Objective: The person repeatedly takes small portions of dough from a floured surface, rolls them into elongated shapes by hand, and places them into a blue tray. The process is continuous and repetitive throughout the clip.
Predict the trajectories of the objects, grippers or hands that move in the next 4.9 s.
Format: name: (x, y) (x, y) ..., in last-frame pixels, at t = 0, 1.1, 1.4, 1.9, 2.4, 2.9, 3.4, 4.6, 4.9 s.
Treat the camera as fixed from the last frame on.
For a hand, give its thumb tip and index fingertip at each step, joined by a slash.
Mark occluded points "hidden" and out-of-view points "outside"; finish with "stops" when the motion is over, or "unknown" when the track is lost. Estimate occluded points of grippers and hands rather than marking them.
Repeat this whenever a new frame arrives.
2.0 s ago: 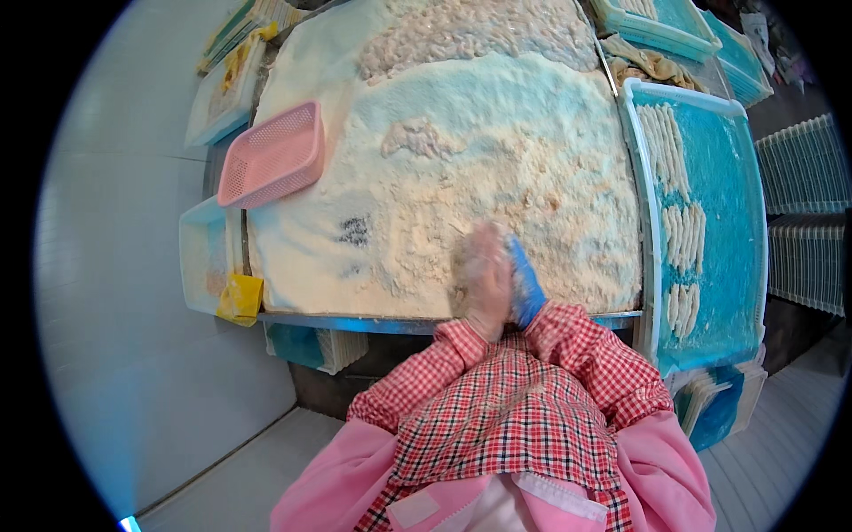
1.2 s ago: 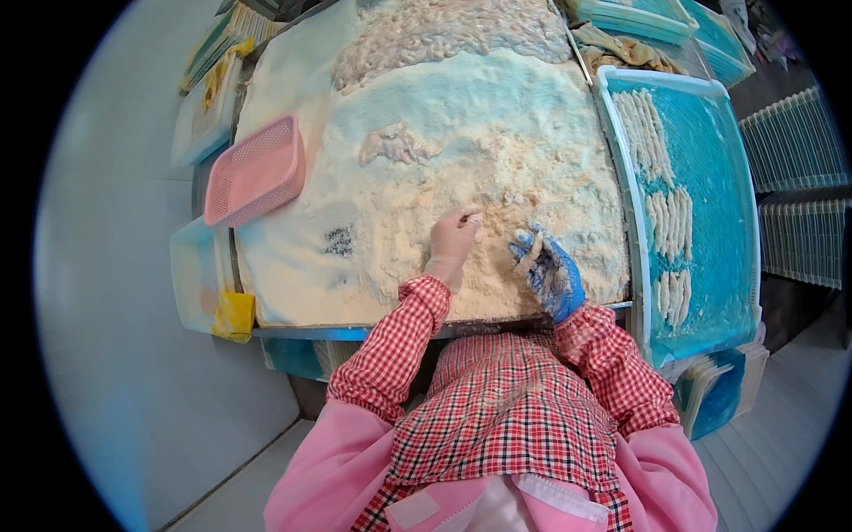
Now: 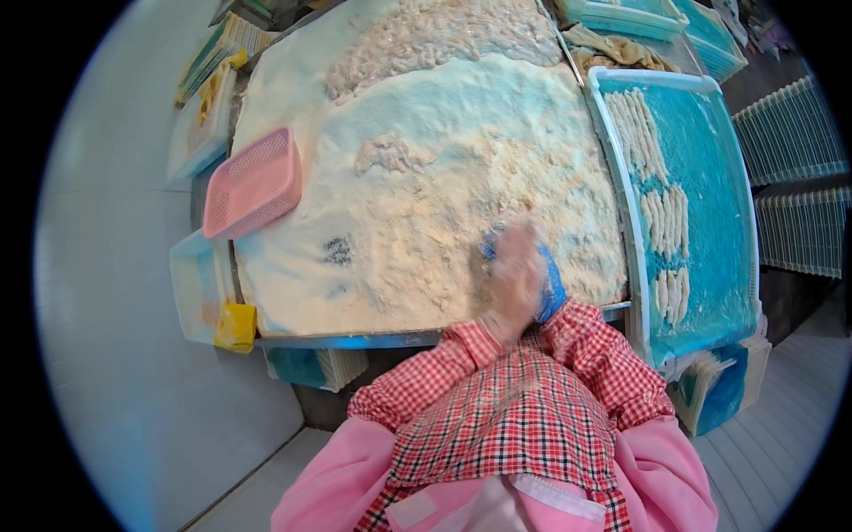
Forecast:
floured dough strip: hidden hidden (633, 275) (686, 294) stops
floured dough strip: hidden hidden (636, 261) (700, 280) (694, 296) stops
floured dough strip: hidden hidden hidden hidden (449, 255) (442, 250) (500, 236) (538, 264) (539, 256)
left hand: (537, 255)/(529, 217) (528, 247)/(516, 215) (457, 273)/(453, 241) (386, 153)/(391, 148) (438, 279)/(427, 272) (449, 243)/(452, 236) (497, 276)/(482, 253) (511, 272)/(503, 244) (540, 257)/(534, 224)
right hand: (549, 251)/(539, 224) (532, 242)/(511, 236) (647, 263)/(631, 260) (705, 275)/(695, 265) (526, 228)/(518, 203) (530, 210)/(523, 201) (518, 242)/(511, 219) (529, 231)/(513, 236) (543, 249)/(523, 220)

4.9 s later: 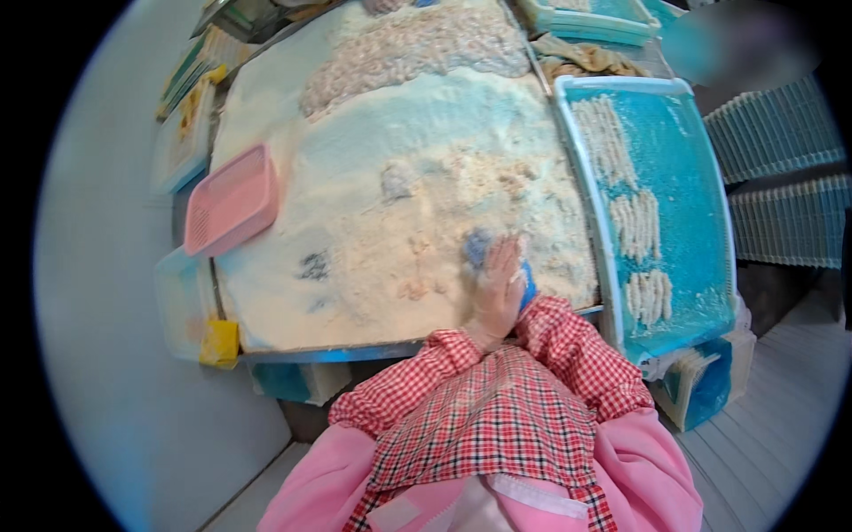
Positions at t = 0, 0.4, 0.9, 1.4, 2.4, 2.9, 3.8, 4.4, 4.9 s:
floured dough strip: (510, 266) (512, 253) (627, 124) stops
floured dough strip: (490, 260) (500, 250) (640, 133) (648, 168) (655, 223) stops
floured dough strip: hidden hidden hidden (416, 260) (459, 229) (539, 221) (660, 213) stops
floured dough strip: hidden hidden hidden hidden hidden hidden hidden (456, 251) (502, 243)
left hand: (509, 267)/(502, 235) (486, 231)/(464, 200) (405, 270)/(389, 259) (421, 265)/(418, 253) (431, 235)/(426, 224) (476, 242)/(455, 210) (448, 251)/(431, 224) (437, 254)/(425, 228) (422, 232)/(414, 217)
right hand: (511, 259)/(491, 232) (531, 220)/(504, 222) (640, 108)/(629, 113) (651, 139)/(641, 143) (490, 254)/(483, 236) (489, 231)/(473, 225) (681, 208)/(671, 207) (524, 266)/(525, 252) (501, 250)/(496, 248)

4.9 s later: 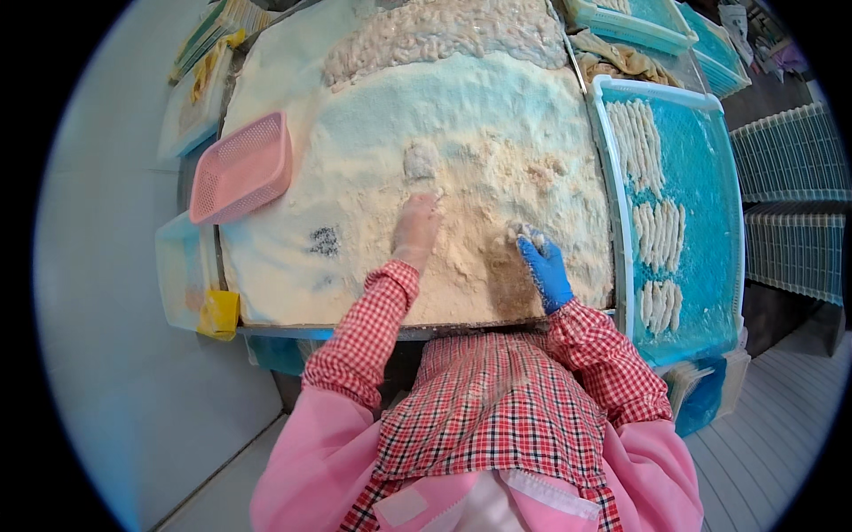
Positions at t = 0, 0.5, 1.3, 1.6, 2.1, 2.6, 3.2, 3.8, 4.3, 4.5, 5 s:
floured dough strip: (523, 235) (538, 249) hidden hidden (524, 246) (519, 264) (551, 270) (674, 282) (674, 282) (674, 282) hidden
floured dough strip: (438, 199) (465, 262) hidden hidden (530, 228) (548, 239) (571, 254) (696, 309) (687, 307) (684, 304) (678, 304)
floured dough strip: hidden hidden hidden hidden (472, 199) (506, 238) (552, 293) (688, 323) (691, 303) (695, 301) (687, 278)
floured dough strip: hidden hidden hidden hidden hidden hidden hidden (410, 164) (399, 173) (402, 175) (451, 231)
left hand: (443, 215)/(436, 198) (471, 273)/(473, 258) (529, 250)/(519, 211) (532, 238)/(524, 200) (484, 223)/(472, 200) (517, 216)/(505, 182) (462, 174)/(438, 152) (411, 164)/(406, 164) (400, 173)/(402, 176) (404, 174)/(405, 177) (443, 249)/(453, 240)
right hand: (522, 242)/(517, 239) (564, 229)/(536, 222) (512, 251)/(501, 233) (533, 242)/(528, 215) (538, 219)/(520, 231) (529, 238)/(510, 225) (580, 245)/(558, 244) (707, 306)/(687, 301) (673, 320)/(680, 303) (682, 302)/(691, 293) (681, 280)/(691, 274)

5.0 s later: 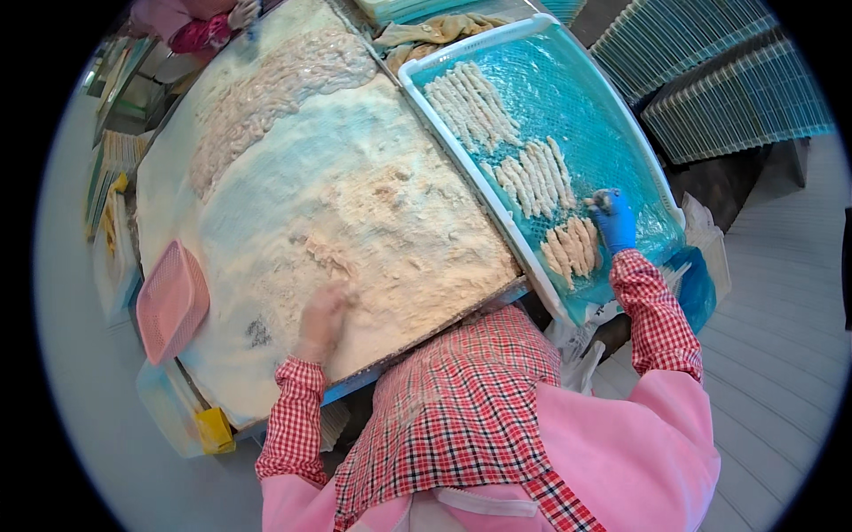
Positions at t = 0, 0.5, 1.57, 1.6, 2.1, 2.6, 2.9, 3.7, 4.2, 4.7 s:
floured dough strip: (594, 202) (573, 155) (555, 156) stops
floured dough strip: (341, 279) (338, 288) (348, 304) (356, 303) (369, 302) (385, 299) (564, 238) (568, 229) (584, 227) (584, 227)
floured dough strip: hidden hidden hidden hidden hidden hidden hidden (316, 276) (325, 263) (333, 249)
left hand: (342, 299)/(346, 287) (339, 302)/(336, 294) (344, 306)/(333, 300) (349, 302)/(336, 297) (351, 288)/(327, 272) (378, 285)/(356, 255) (334, 289)/(310, 277) (308, 288)/(305, 279) (323, 269)/(321, 265) (331, 251)/(333, 253)
right hand: (592, 206)/(600, 195) (574, 144)/(577, 136) (378, 303)/(376, 299) (377, 305)/(377, 303) (374, 291)/(357, 266) (399, 266)/(379, 279) (572, 219)/(562, 222) (574, 200)/(560, 209) (380, 259)/(365, 252) (394, 257)/(371, 239)

